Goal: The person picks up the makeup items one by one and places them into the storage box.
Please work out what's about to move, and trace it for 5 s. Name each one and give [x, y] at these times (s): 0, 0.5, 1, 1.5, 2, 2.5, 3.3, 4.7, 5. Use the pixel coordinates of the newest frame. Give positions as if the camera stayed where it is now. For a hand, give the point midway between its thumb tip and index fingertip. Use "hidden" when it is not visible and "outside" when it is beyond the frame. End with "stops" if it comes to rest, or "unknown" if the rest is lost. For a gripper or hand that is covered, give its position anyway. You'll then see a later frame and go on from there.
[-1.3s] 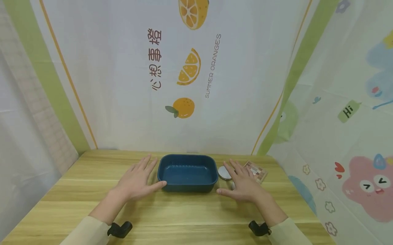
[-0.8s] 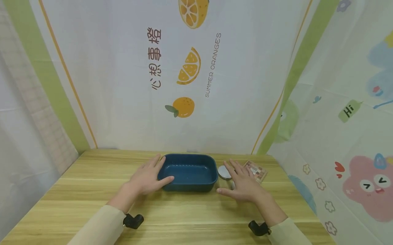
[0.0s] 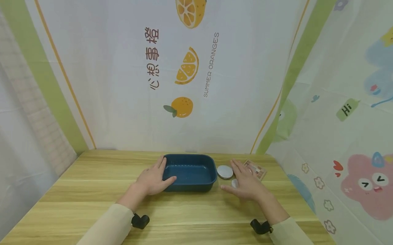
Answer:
small white cosmetic jar: [236, 184] [236, 184] [236, 185] [236, 186] [234, 183] [231, 174] [219, 165] [199, 164] [197, 166]
right hand: [224, 173] [236, 168] [233, 184] [232, 185] [230, 184] [226, 174] [215, 165] [195, 164] [194, 166]

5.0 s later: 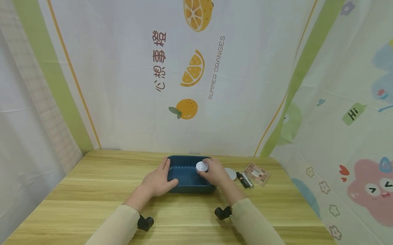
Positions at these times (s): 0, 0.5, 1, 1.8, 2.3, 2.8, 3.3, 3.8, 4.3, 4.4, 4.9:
right hand: [198, 167] [198, 169] [199, 172] [199, 173] [199, 169] [199, 164] [215, 159] [235, 165] [243, 178] [244, 180] [249, 185]

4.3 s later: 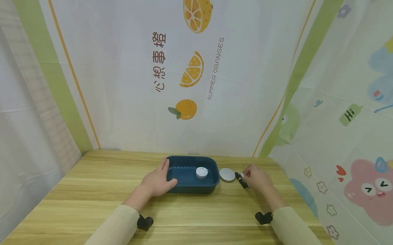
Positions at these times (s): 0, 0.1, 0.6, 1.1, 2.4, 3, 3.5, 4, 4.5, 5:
silver lipstick tube: [243, 175] [243, 175] [245, 177] [246, 176] [218, 165] [204, 170] [202, 178] hidden hidden hidden
right hand: [242, 178] [243, 180] [247, 185] [247, 182] [218, 170] [204, 173] [198, 179] [200, 180] [203, 177] [219, 170]

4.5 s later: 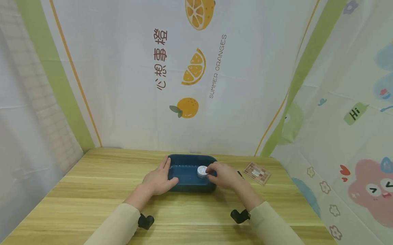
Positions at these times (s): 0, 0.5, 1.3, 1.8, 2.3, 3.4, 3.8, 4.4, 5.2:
black lipstick with gold band: [241, 175] [241, 175] [241, 175] [243, 179] [243, 179] [244, 180] [244, 175] [237, 169] [221, 165]
right hand: [204, 176] [220, 170] [239, 176] [242, 181] [244, 183] [245, 185] [246, 182] [236, 174] [220, 170]

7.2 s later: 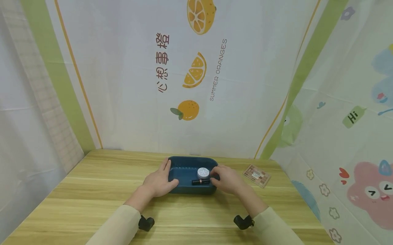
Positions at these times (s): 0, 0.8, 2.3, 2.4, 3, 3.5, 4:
right hand: [208, 179] [217, 172] [226, 175] [227, 176] [226, 178] [227, 179] [230, 176]

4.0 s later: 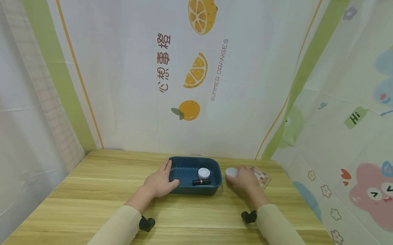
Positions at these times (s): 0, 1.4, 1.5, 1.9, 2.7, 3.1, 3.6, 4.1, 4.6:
flat round silver compact: [232, 173] [219, 165] [217, 166] [211, 167] [197, 169] [191, 171] [186, 174] [183, 174] [182, 174]
right hand: [230, 177] [217, 167] [214, 168] [208, 170] [194, 171] [188, 173] [184, 175] [181, 177] [179, 178]

